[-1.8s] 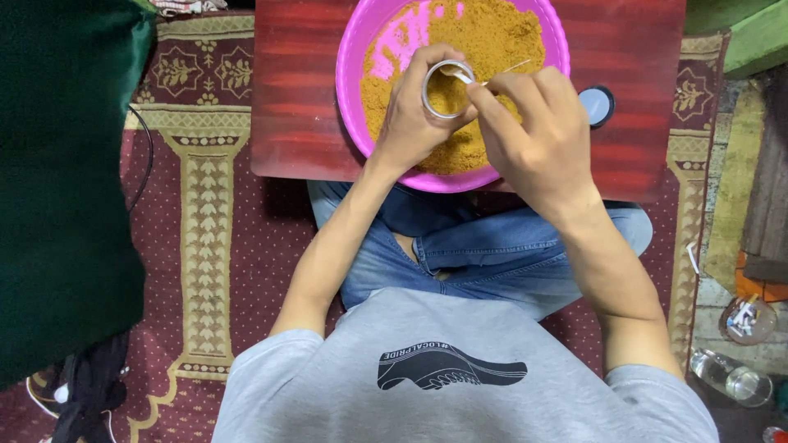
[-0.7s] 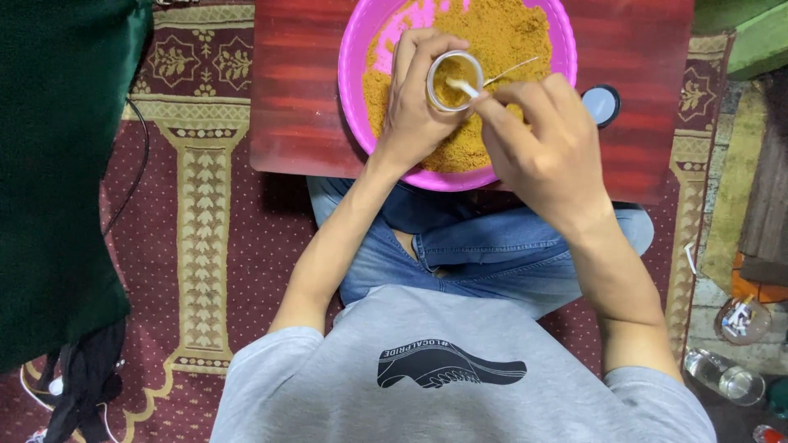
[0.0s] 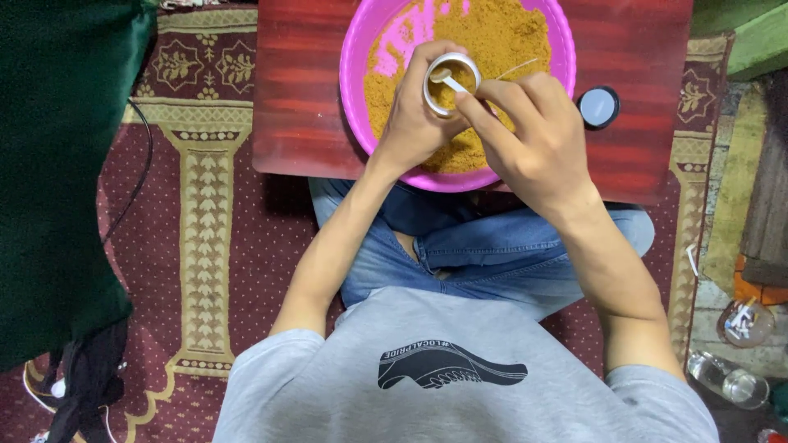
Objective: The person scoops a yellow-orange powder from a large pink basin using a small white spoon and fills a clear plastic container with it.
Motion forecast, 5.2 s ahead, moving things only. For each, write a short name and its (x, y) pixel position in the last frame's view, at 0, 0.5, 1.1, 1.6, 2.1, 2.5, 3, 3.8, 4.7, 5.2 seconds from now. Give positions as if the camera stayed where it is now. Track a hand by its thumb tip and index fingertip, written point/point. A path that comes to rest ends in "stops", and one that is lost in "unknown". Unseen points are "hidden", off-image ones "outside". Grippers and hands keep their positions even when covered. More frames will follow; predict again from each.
small white spoon: (454, 85) (458, 86) (465, 77) (465, 75) (463, 78) (472, 76) (473, 79) (474, 75) (457, 68) (450, 85)
left hand: (483, 116)/(458, 54) (477, 120)/(467, 58) (482, 112)/(454, 39) (483, 108)/(454, 50) (485, 113)/(460, 55) (489, 116)/(468, 55) (488, 118)/(465, 55) (483, 111)/(468, 48) (480, 101)/(439, 50) (480, 103)/(443, 37)
right hand: (480, 105)/(460, 92) (487, 101)/(467, 91) (494, 95)/(474, 89) (492, 95)/(475, 82) (482, 99)/(470, 81) (488, 99)/(477, 80) (488, 105)/(478, 86) (483, 100)/(475, 80) (480, 89)/(466, 74) (474, 104)/(458, 93)

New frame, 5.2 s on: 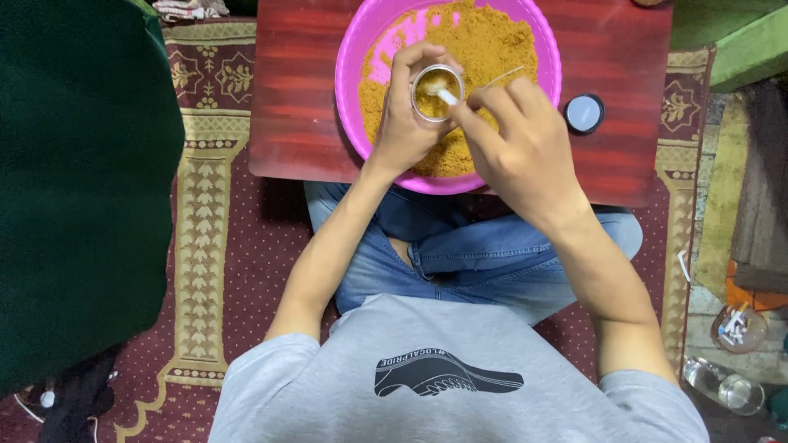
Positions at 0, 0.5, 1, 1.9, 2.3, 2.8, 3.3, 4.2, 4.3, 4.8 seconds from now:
small white spoon: (447, 96) (449, 86) (441, 89) (452, 85) (450, 82) (442, 84) (440, 104) (450, 82) (454, 81) (451, 87)
left hand: (476, 114)/(440, 49) (477, 119)/(463, 47) (480, 127)/(453, 49) (468, 124)/(457, 59) (462, 122)/(455, 46) (469, 115)/(440, 48) (477, 128)/(434, 66) (475, 112)/(449, 48) (477, 118)/(444, 48) (476, 118)/(444, 52)
right hand: (471, 115)/(455, 104) (478, 104)/(457, 92) (467, 97)/(448, 92) (477, 103)/(460, 87) (474, 95)/(459, 81) (464, 102)/(452, 85) (467, 112)/(451, 103) (477, 99)/(462, 84) (485, 98)/(468, 86) (482, 101)/(462, 93)

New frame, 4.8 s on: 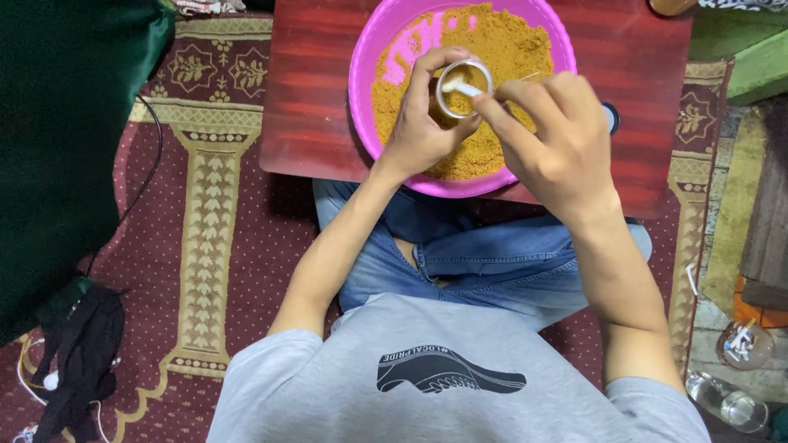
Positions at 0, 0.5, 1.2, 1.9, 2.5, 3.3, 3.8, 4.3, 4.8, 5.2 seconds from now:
small white spoon: (468, 90) (470, 84) (460, 92) (473, 84) (470, 91) (472, 88) (477, 84) (474, 88) (468, 109) (473, 95)
left hand: (489, 121)/(461, 56) (495, 116)/(471, 63) (486, 118)/(464, 66) (484, 116)/(457, 51) (489, 118)/(460, 59) (486, 113)/(465, 62) (478, 118)/(455, 56) (489, 118)/(465, 62) (487, 119)/(465, 61) (488, 121)/(476, 61)
right hand: (498, 104)/(479, 95) (496, 101)/(481, 88) (480, 112)/(470, 92) (504, 96)/(487, 83) (493, 111)/(484, 105) (491, 105)/(485, 98) (494, 106)/(487, 94) (493, 103)/(487, 96) (483, 117)/(484, 117) (495, 103)/(489, 99)

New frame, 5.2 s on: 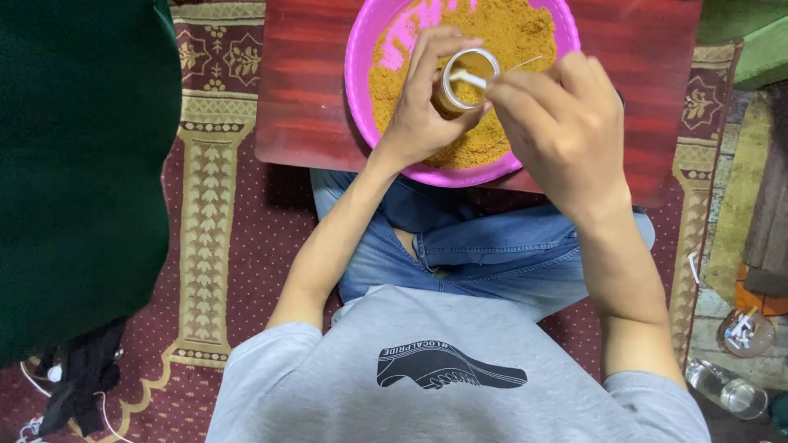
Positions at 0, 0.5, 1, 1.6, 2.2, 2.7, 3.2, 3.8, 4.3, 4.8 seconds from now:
left hand: (490, 107)/(477, 43) (496, 111)/(477, 34) (485, 114)/(479, 40) (488, 114)/(457, 54) (482, 113)/(475, 50) (493, 116)/(473, 55) (501, 111)/(471, 38) (497, 101)/(473, 45) (493, 108)/(468, 48) (490, 101)/(476, 29)
right hand: (497, 88)/(490, 84) (496, 99)/(491, 94) (513, 77)/(509, 78) (512, 88)/(509, 87) (504, 91)/(502, 98) (489, 92)/(481, 82) (489, 97)/(482, 84) (500, 86)/(493, 79) (494, 89)/(486, 80) (490, 81)/(484, 71)

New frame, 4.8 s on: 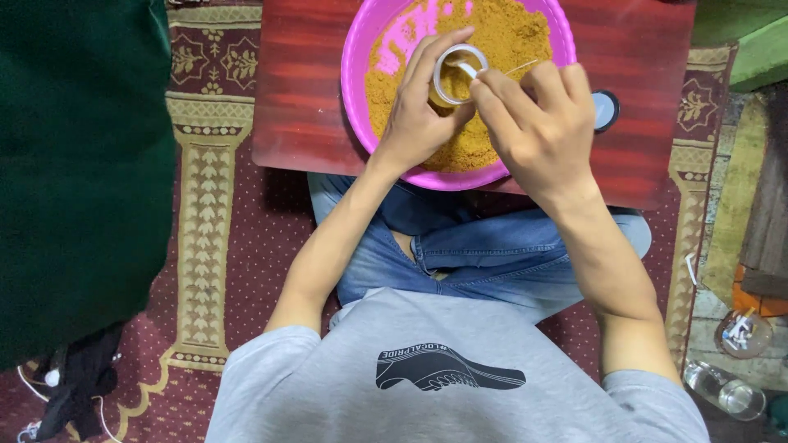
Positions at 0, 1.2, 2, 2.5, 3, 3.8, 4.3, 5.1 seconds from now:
clear plastic jar: (459, 76) (458, 76) (433, 62) (417, 41) (413, 41) (419, 48) (420, 60) (435, 37)
small white spoon: (469, 70) (476, 72) (526, 50) (487, 49) (477, 71) (493, 66) (511, 56) (498, 77)
left hand: (484, 103)/(469, 32) (485, 97)/(458, 38) (473, 77)/(439, 28) (453, 56)/outside (449, 54)/(402, 11) (455, 64)/(414, 17) (456, 74)/(426, 26) (451, 72)/(423, 7)
right hand: (483, 83)/(477, 74) (496, 89)/(485, 76) (567, 57)/(583, 48) (513, 51)/(509, 34) (488, 68)/(483, 49) (525, 53)/(519, 43) (550, 39)/(551, 28) (524, 70)/(518, 51)

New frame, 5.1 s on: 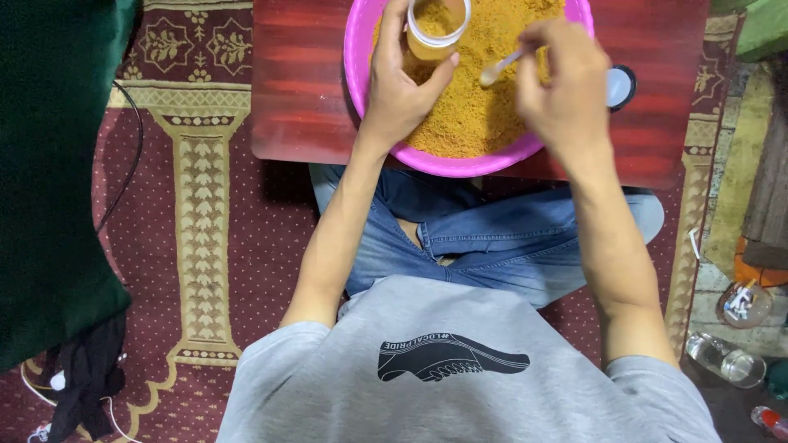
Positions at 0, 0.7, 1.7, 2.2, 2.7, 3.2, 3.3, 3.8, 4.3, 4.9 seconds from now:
clear plastic jar: (437, 23) (442, 37) (437, 61) (462, 59) (451, 62) (455, 70) (455, 72) (447, 60) (450, 60) (425, 44)
small white spoon: (504, 63) (548, 12) (500, 59) outside (513, 28) (498, 40) (493, 46) (493, 36) (474, 51) (477, 83)
left hand: (455, 59)/outside (452, 77)/outside (474, 89)/(446, 20) (496, 101)/(478, 31) (482, 85)/(461, 28) (490, 94)/(462, 42) (492, 96)/(463, 44) (490, 90)/(450, 15) (483, 83)/(449, 14) (461, 64)/(422, 4)
right hand: (531, 55)/(525, 35) outside (531, 45)/(520, 39) outside (551, 21)/outside (533, 32)/(539, 15) (526, 31)/(523, 27) (531, 30)/(532, 14) (510, 55)/(503, 37) (492, 82)/(484, 66)

